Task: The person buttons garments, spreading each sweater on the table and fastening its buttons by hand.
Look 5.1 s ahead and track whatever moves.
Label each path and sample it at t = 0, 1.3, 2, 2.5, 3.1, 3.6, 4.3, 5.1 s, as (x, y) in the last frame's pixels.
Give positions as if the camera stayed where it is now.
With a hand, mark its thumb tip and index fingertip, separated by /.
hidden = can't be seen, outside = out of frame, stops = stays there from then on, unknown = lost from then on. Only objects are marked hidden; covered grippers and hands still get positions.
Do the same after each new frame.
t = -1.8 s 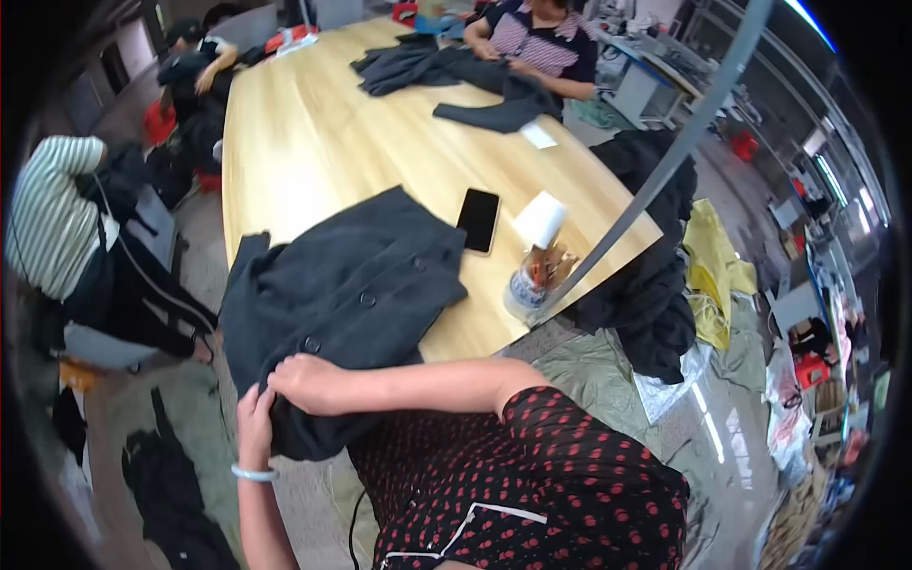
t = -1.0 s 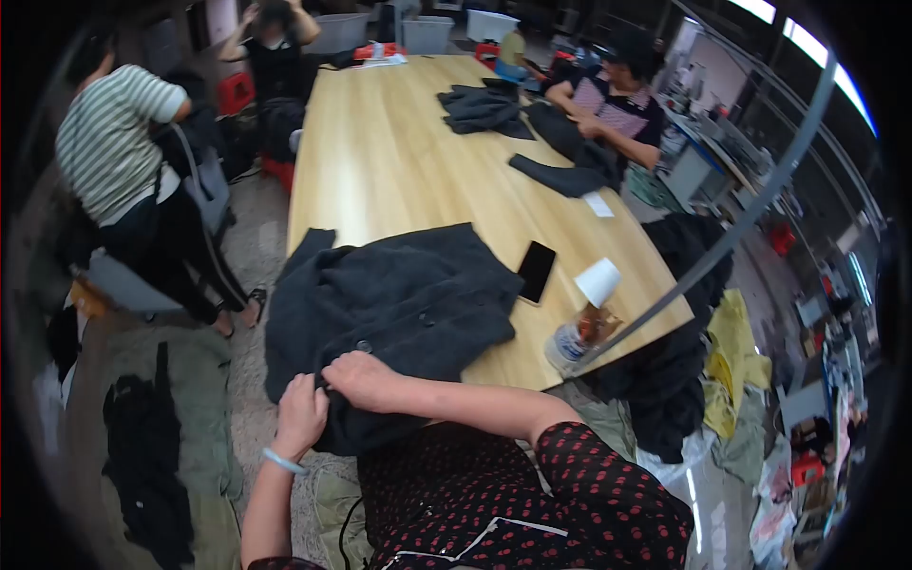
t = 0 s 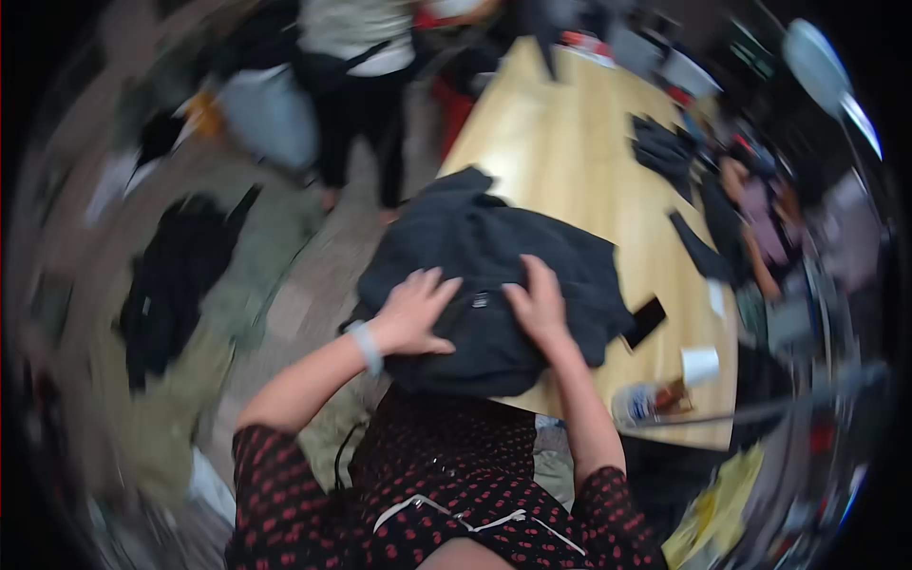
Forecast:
dark grey buttoned cardigan: (484, 292) (196, 254) stops
left hand: (445, 345)/(456, 277) (43, 210)/(44, 200) outside/(75, 481) unknown
right hand: (511, 287)/(527, 257) (462, 291)/(458, 286) (485, 347)/(485, 342) (486, 349)/(485, 344) (488, 349)/(488, 344) (486, 348)/(485, 345) (491, 349)/(491, 345) (789, 510)/(814, 481)

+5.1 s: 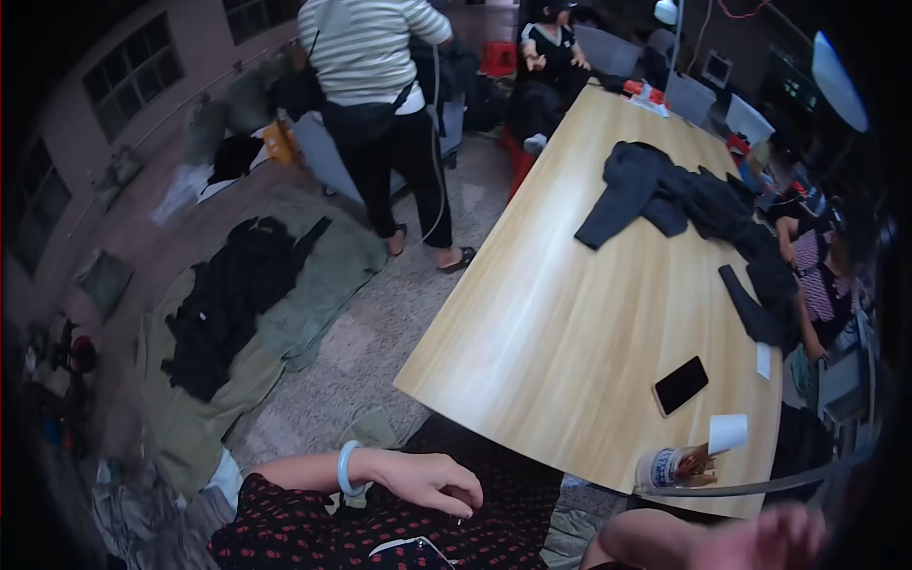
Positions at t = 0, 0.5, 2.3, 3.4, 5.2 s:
left hand: (466, 512)/(475, 501) (469, 500)/(481, 490) (346, 497)/(365, 505) (336, 452)/(344, 417) (601, 398)/(645, 337)

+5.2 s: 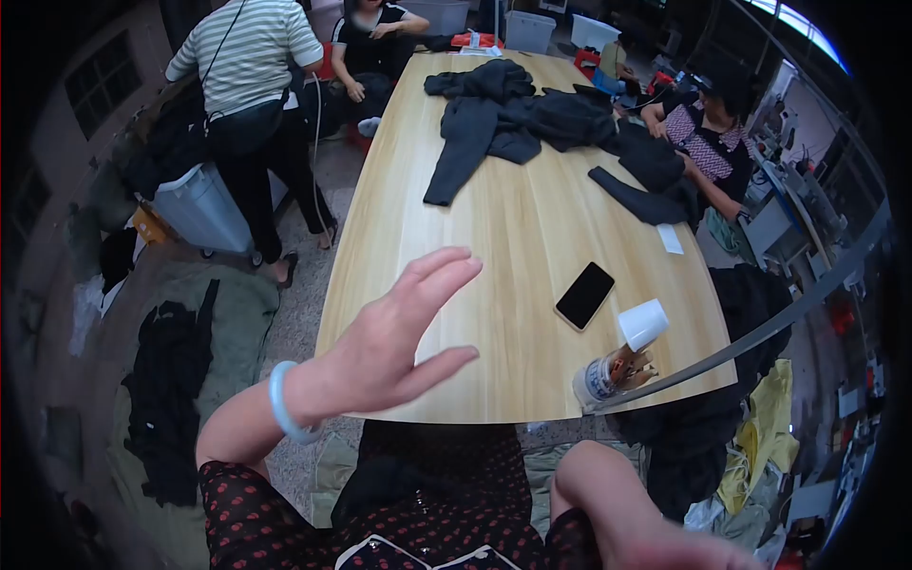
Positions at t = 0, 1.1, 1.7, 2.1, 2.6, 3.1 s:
dark grey buttoned cardigan: (487, 131) (491, 132) (475, 209) (474, 223) (448, 280) (462, 263)
left hand: (448, 350)/(459, 273) (381, 341)/(362, 310) (369, 324)/(357, 309) (398, 280)/(382, 269) (380, 281)/(362, 283) (395, 172)/(421, 182)

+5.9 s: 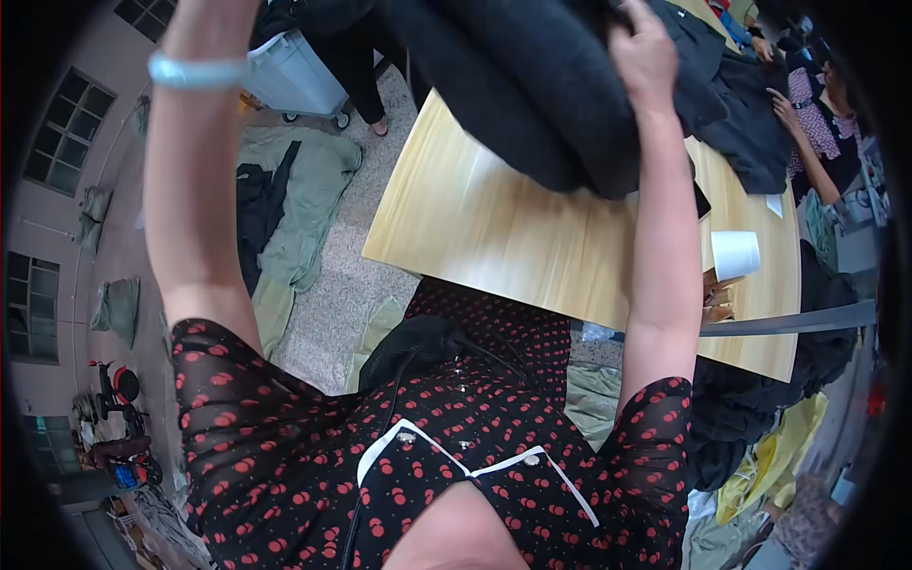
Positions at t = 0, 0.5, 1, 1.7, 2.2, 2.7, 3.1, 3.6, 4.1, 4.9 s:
dark grey buttoned cardigan: (534, 85) (489, 172) (492, 168) (496, 162) (483, 158) (499, 182) (514, 188) (521, 192) (538, 190) (527, 204)
left hand: outside (315, 151)/(326, 145) (420, 239)/(404, 221) (441, 165)/(454, 158) (399, 122)/(414, 114) (406, 142)/(420, 140) (434, 151)/(432, 134) (565, 194)/(560, 181) (611, 155)/(598, 148) (600, 165)/(593, 155)
right hand: (619, 15)/outside (521, 234)/(527, 213) (485, 245)/(497, 216) (580, 187)/(585, 162) (583, 142)/(580, 102) (571, 222)/(569, 222) (600, 196)/(604, 187) (543, 272)/(574, 248) (596, 293)/(590, 280) (632, 279)/(631, 267)

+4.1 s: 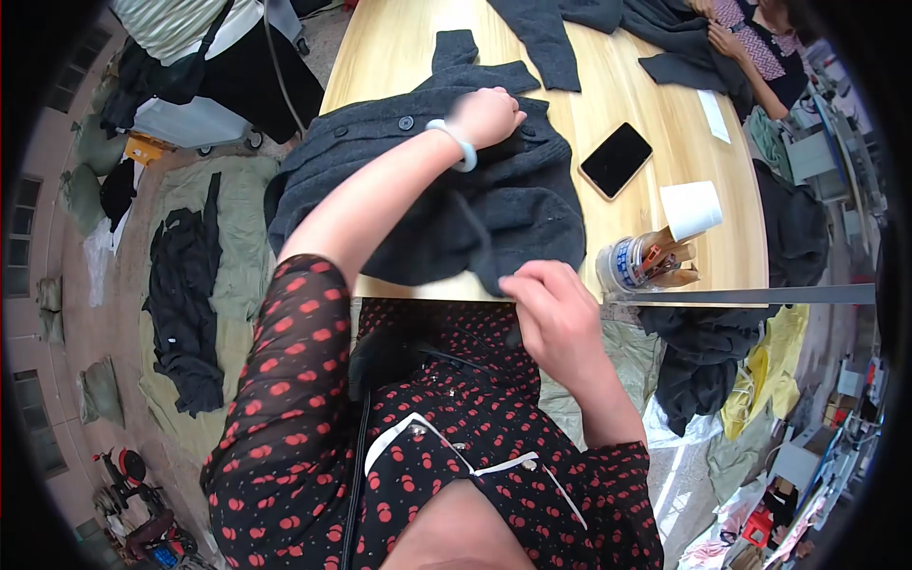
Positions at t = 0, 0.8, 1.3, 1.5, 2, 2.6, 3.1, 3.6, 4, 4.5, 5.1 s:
dark grey buttoned cardigan: (442, 185) (438, 197) (409, 209) (405, 210) (387, 209) (382, 211) (386, 210) (389, 212) (384, 210) (360, 208) (349, 200)
left hand: (523, 118)/(507, 113) (513, 132)/(504, 123) (517, 141)/(515, 138) (522, 165)/(518, 155) (517, 168)/(505, 162) (528, 252)/(494, 193) (518, 238)/(508, 193) (507, 198)/(494, 181) (505, 227)/(492, 188) (506, 244)/(505, 199) (487, 212)/(488, 189)
right hand: (525, 298)/(514, 287) (572, 254)/(568, 240) (558, 200)/(548, 181) (544, 203)/(537, 188) (543, 190)/(537, 160) (535, 208)/(523, 184) (531, 219)/(522, 196) (526, 222)/(520, 190) (520, 222)/(508, 192) (509, 227)/(514, 223) (497, 212)/(498, 203)

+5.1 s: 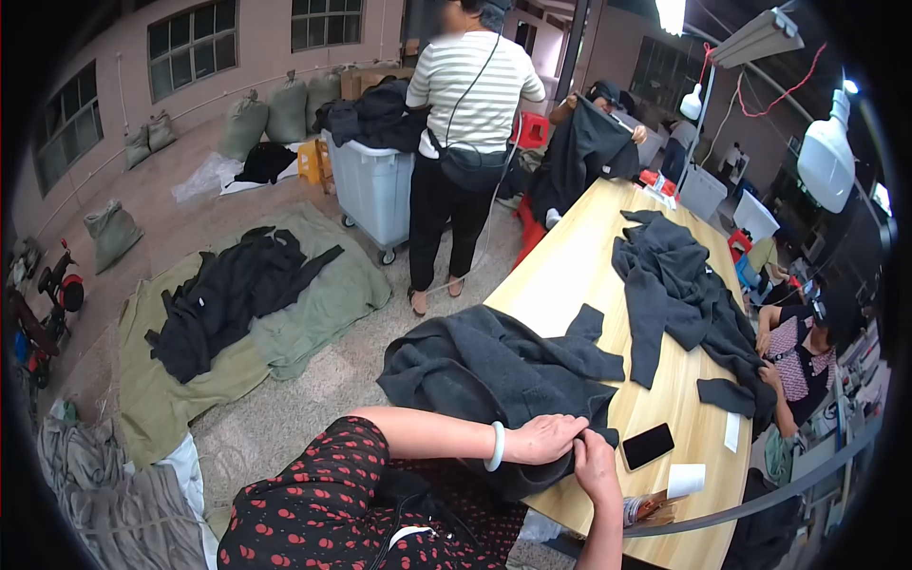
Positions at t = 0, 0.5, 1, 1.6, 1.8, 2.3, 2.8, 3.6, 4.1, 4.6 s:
dark grey buttoned cardigan: (499, 382) (498, 385) (502, 387) (523, 407) (522, 409) (520, 410) (527, 409) (517, 402) (535, 403) (511, 402)
left hand: (571, 439)/(580, 427) (573, 442)/(572, 433) (575, 434)/(581, 428) (572, 425)/(586, 414) (572, 425)/(586, 415) (578, 429)/(586, 413) (502, 450)/(507, 436) (459, 420)/(459, 405) (477, 370)/(479, 357) (452, 387)/(436, 376)
right hand: (579, 442)/(581, 437) (577, 447)/(578, 439) (579, 446)/(581, 430) (583, 435)/(585, 431) (584, 437)/(587, 434) (598, 438)/(594, 435) (662, 446)/(660, 432) (671, 435)/(662, 423) (681, 438)/(678, 432) (613, 444)/(618, 441)

